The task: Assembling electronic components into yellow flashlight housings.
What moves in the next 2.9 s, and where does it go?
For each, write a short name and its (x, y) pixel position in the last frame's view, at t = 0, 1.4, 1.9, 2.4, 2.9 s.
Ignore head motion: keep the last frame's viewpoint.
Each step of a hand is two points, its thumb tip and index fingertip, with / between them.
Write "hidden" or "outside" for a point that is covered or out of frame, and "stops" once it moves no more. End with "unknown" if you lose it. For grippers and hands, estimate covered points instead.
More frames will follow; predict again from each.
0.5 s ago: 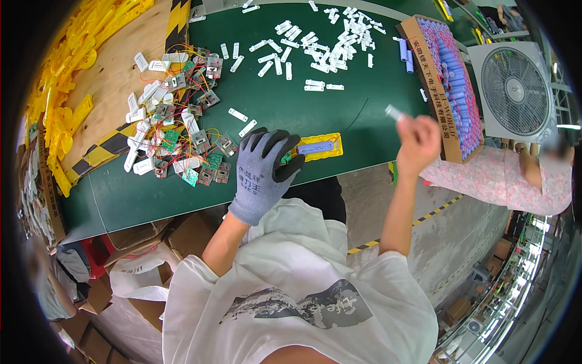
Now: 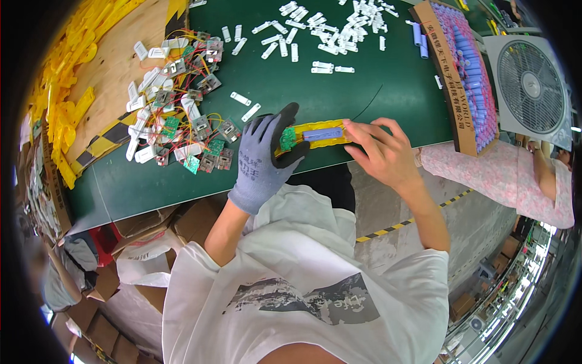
yellow flashlight housing with battery and circuit board: (316, 135) (252, 169) (259, 165) (271, 167) (280, 152)
left hand: (302, 146)/(294, 106) (245, 151)/(218, 120) (254, 144)/(249, 128) (266, 145)/(260, 127) (274, 140)/(270, 120)
right hand: (353, 145)/(348, 126) (248, 28)/(245, 19) (225, 49)/(231, 38) (249, 35)/(251, 31) (228, 37)/(239, 35)

